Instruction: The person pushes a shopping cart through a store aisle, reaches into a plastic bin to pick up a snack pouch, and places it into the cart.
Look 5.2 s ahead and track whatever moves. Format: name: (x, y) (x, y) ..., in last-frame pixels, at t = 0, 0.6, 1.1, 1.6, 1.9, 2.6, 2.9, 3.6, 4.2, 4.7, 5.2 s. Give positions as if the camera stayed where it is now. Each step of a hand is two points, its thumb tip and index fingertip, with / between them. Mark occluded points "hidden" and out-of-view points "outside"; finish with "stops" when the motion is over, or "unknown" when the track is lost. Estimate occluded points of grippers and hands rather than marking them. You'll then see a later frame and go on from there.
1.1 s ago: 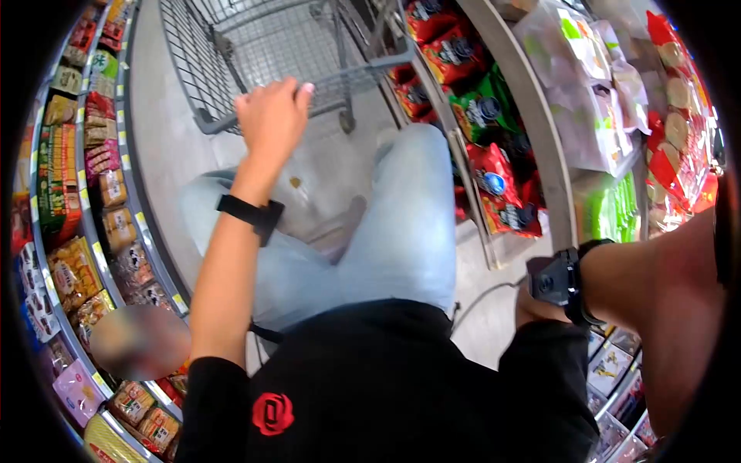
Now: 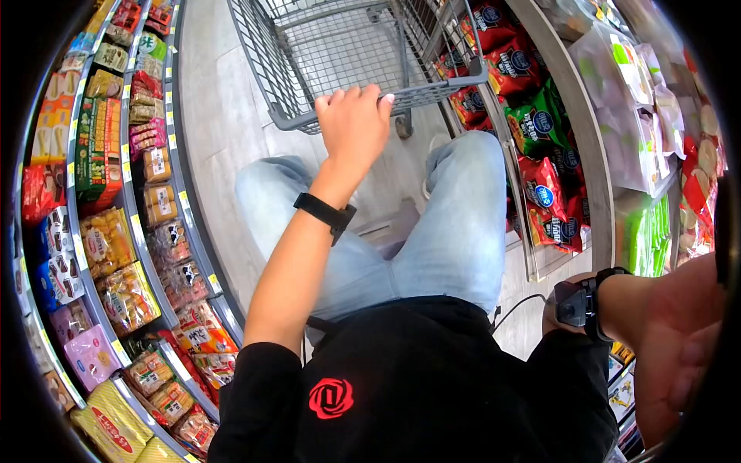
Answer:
gray wire shopping cart: (345, 44) (347, 36) (347, 42) (347, 20) (348, 26) (338, 14) (338, 15) (336, 24) (340, 1) outside outside
left hand: (391, 95)/(375, 96) (391, 95)/(375, 97) (391, 96)/(376, 98) (391, 96)/(375, 97) (391, 95)/(375, 97) (390, 95)/(374, 97) (390, 97)/(375, 99) (397, 142)/(378, 135) (393, 147)/(373, 147) (388, 161)/(369, 160) (386, 163)/(368, 157)

